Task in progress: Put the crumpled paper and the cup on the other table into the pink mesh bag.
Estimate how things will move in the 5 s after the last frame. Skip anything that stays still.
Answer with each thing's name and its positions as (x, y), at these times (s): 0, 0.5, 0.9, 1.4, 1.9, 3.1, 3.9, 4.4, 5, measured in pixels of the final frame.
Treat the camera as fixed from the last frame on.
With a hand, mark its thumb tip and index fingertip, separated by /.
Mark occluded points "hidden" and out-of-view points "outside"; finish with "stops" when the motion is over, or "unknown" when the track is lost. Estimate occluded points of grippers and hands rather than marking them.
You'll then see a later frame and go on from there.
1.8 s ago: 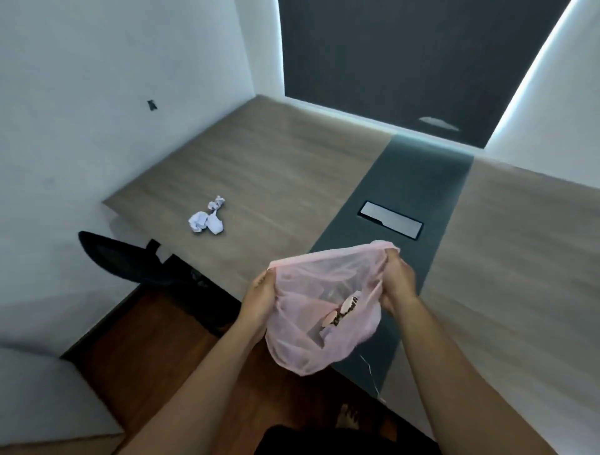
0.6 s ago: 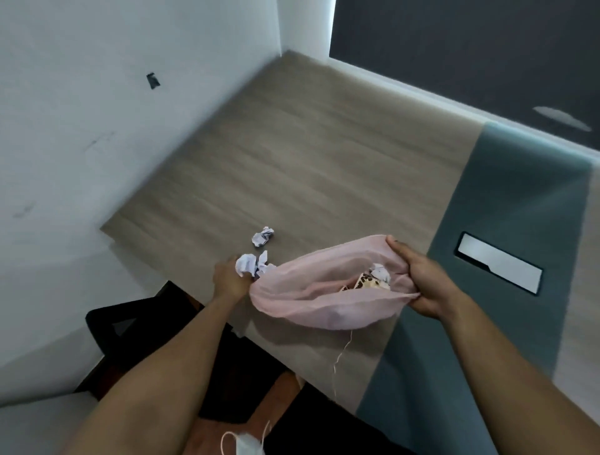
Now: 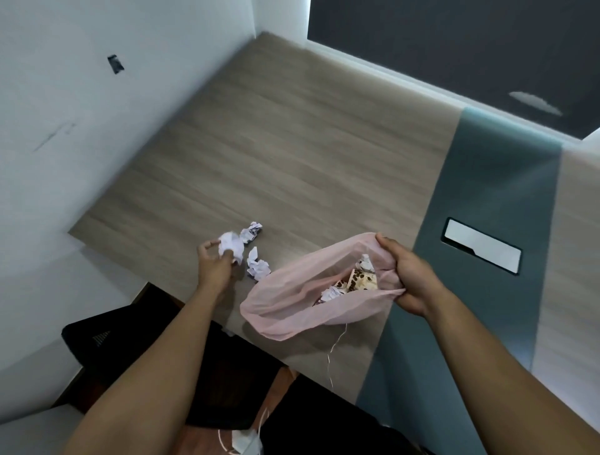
pink mesh bag: (323, 288) (331, 273) (337, 279) (330, 287) (331, 284) (313, 273) (297, 272) (283, 285) (265, 247)
crumpled paper ball: (231, 247) (346, 273) (338, 278) hidden hidden hidden hidden hidden hidden
crumpled paper piece: (257, 265) (257, 265) (257, 265) (257, 276) (320, 245) (325, 254) hidden hidden hidden
small crumpled paper: (251, 232) (251, 232) (251, 232) (251, 232) (251, 232) (259, 255) (314, 267) hidden hidden
left hand: (231, 254)/(221, 244) (342, 275)/(338, 268) (317, 247)/(320, 264) (263, 292)/(256, 280) (313, 244)/(320, 239) (261, 266)/(257, 261) (323, 272)/(309, 260) (234, 281)/(201, 279) (189, 223)/(202, 220)
right hand: (371, 237)/(360, 250) (376, 236)/(368, 248) (384, 243)/(371, 251) (382, 244)/(373, 254) (381, 231)/(364, 245) (356, 241)/(343, 250) (339, 237)/(321, 251) (320, 237)/(311, 258) (340, 206)/(321, 210)

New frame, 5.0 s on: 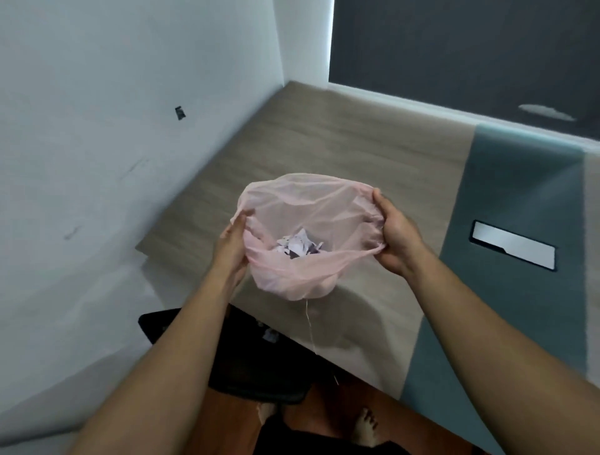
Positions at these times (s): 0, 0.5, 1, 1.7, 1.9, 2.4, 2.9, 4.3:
pink mesh bag: (307, 236) (293, 256) (286, 259) (286, 259) (286, 259) (286, 259) (286, 259) (220, 366)
black mesh-back armchair: (239, 356) (239, 356) (230, 341) (235, 371) (230, 392) (216, 440) (215, 444) (215, 444)
left hand: (247, 216)/(255, 217) (236, 238)/(240, 235) (220, 388)/(235, 349) (206, 400)/(227, 382) (187, 446)/(211, 424) outside (180, 437)/(179, 427) (158, 371)/(181, 363)
right hand: (370, 192)/(354, 197) (364, 260)/(354, 262) (250, 364)/(266, 359) (275, 425)/(265, 395) outside/(247, 440) outside (217, 365)/(219, 359) (247, 321)/(241, 338)

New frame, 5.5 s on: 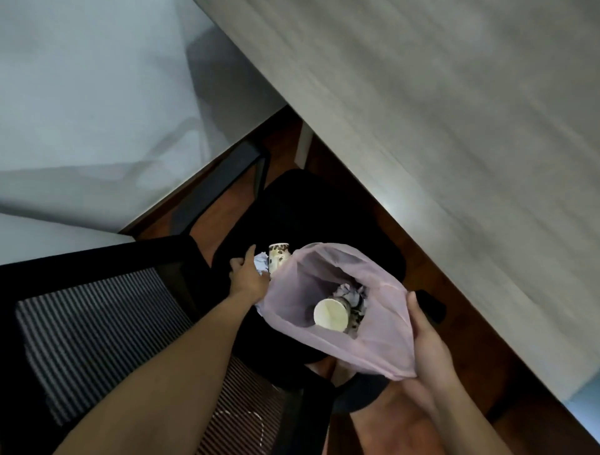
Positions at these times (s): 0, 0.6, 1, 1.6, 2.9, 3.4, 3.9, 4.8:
pink mesh bag: (339, 308) (335, 308) (337, 302) (319, 303) (345, 280) (342, 276) (336, 276) (345, 279)
crumpled paper wad: (262, 263) (262, 263) (269, 264) (300, 284) hidden hidden hidden hidden
patterned paper cup: (278, 257) (278, 257) (278, 257) (278, 257) (245, 256) (297, 251) (361, 285) (361, 285)
crumpled paper scrap: (263, 307) (263, 307) (263, 307) (263, 307) (263, 307) (263, 307) (263, 307) (255, 288)
left hand: (264, 274)/(253, 249) (245, 251)/(247, 243) (277, 275)/(262, 259) (298, 283)/(309, 275) (249, 268)/(233, 264) (295, 239)/(303, 247) (271, 224)/(278, 248) (256, 278)/(249, 272)
right hand: (402, 291)/(379, 302) (401, 283)/(363, 291) (396, 278)/(364, 282) (365, 260)/(329, 267) (421, 247)/(386, 244) (404, 242)/(374, 246) (397, 242)/(369, 245) (426, 246)/(390, 241)

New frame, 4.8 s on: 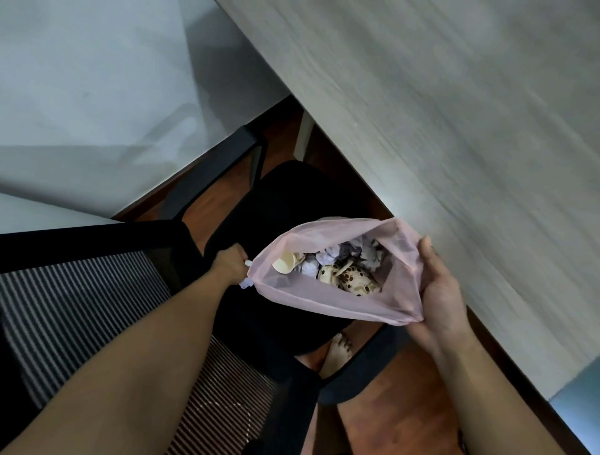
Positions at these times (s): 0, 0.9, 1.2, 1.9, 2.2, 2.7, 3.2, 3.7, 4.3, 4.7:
pink mesh bag: (337, 270) (314, 317) (313, 298) (583, 109) outside (595, 52) stops
black mesh-back armchair: (234, 314) (234, 314) (234, 314) (234, 314) (234, 314) (234, 314) (234, 314) (250, 296) (271, 271) (300, 233)
crumpled paper scrap: (247, 277) (307, 281) hidden hidden hidden hidden hidden hidden hidden hidden
left hand: (248, 267)/(242, 261) (258, 294)/(262, 301) (233, 307)/(185, 251) outside outside outside (94, 271)/(133, 276) (9, 415)/(74, 362) (99, 305)/(133, 288) (204, 202)/(212, 202)
right hand: (421, 239)/(385, 233) (418, 280)/(353, 271) outside/(436, 358) unknown

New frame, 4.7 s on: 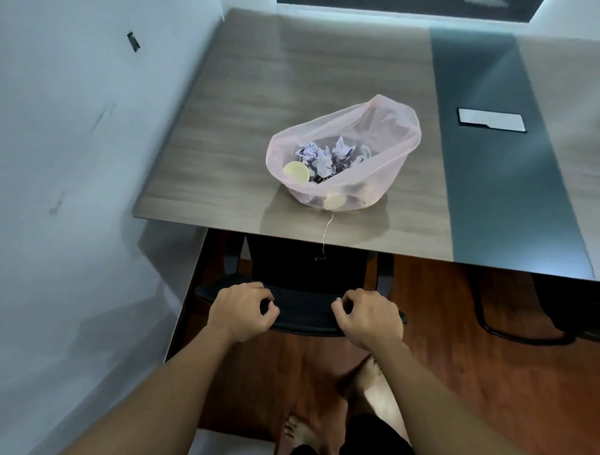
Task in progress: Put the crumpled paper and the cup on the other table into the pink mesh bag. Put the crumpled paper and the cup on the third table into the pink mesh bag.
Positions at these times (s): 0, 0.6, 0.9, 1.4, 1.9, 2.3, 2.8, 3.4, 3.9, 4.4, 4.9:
pink mesh bag: (343, 157) (343, 157) (343, 157) (343, 157) (340, 158) (293, 172) (189, 377) outside outside outside outside
black mesh-back armchair: (302, 291) (296, 262) (296, 261) (316, 267) (316, 267) (316, 267) (316, 267) (316, 267) hidden hidden hidden
left hand: (274, 301)/(270, 302) (270, 243)/(261, 248) (269, 241)/(260, 246) (266, 176)/(276, 200) (275, 146)/(283, 161) (176, 162)/(208, 186) outside unknown
right hand: (338, 297)/(347, 313) (329, 241)/(340, 257) (327, 239)/(339, 256) (394, 176)/(374, 196) (398, 112)/(393, 119) (336, 77)/(331, 87) (184, 197)/(195, 217) outside unknown

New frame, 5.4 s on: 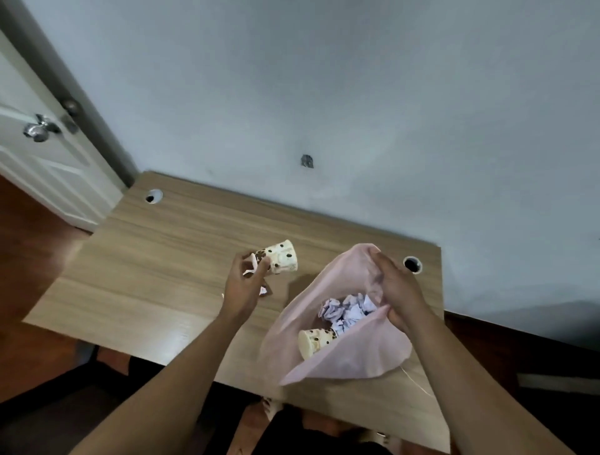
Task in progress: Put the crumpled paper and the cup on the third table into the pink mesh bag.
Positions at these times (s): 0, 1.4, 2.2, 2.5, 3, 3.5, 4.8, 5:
pink mesh bag: (337, 322) (314, 306) (319, 308) (310, 306) (296, 296) (241, 267) (225, 315) (225, 315)
spotted paper cup: (276, 258) (300, 272) stops
crumpled white paper: (262, 291) (247, 279) (293, 272) (282, 311) (282, 311) hidden hidden hidden
left hand: (267, 260)/(260, 256) (256, 296)/(251, 287) (298, 294)/(307, 270) (311, 330)/(326, 292) (254, 322)/(241, 318) (158, 233)/(176, 245) (159, 433)/(160, 425) outside/(118, 454)
right hand: (371, 251)/(364, 254) (346, 245)/(339, 246) (342, 243)/(335, 246) (336, 242)/(328, 243) (324, 228)/(316, 228) (305, 224)/(296, 224) (282, 391)/(273, 386) (219, 454)/(213, 450)

